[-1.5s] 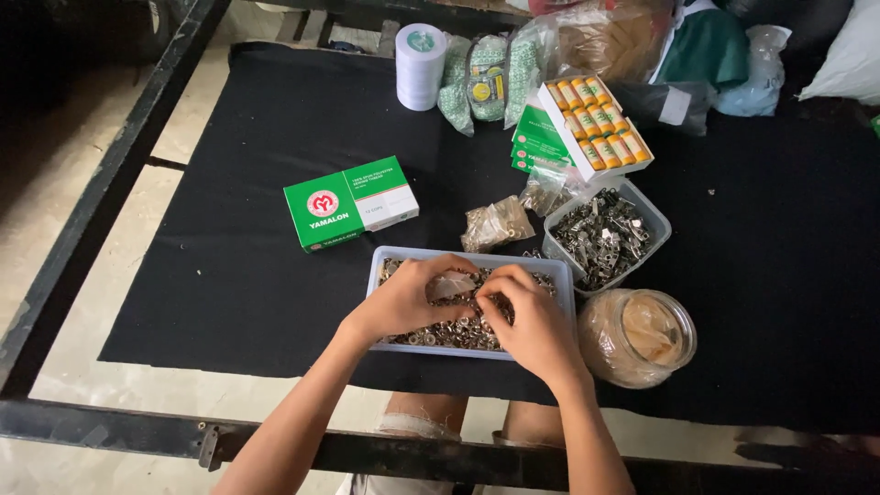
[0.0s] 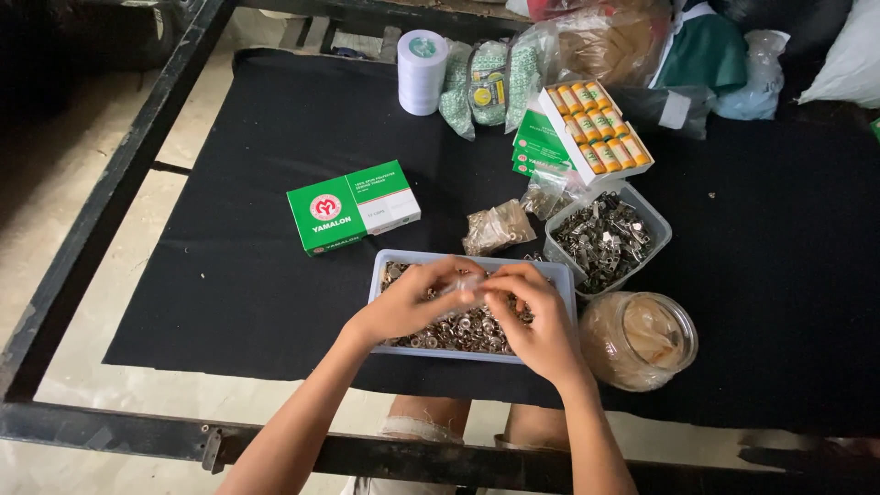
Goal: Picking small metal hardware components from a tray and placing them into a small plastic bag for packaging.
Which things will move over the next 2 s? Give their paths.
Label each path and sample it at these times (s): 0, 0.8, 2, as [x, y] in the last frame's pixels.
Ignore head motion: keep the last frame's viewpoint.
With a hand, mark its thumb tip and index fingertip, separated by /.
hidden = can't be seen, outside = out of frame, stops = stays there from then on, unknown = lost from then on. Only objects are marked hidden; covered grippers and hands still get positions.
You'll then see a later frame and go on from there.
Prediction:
small clear plastic bag: [462, 287] [487, 268] [485, 268]
left hand: [480, 297]/[491, 271] [466, 294]/[465, 265] [449, 256]/[450, 271]
right hand: [487, 293]/[481, 290] [515, 278]/[514, 274] [517, 280]/[510, 276]

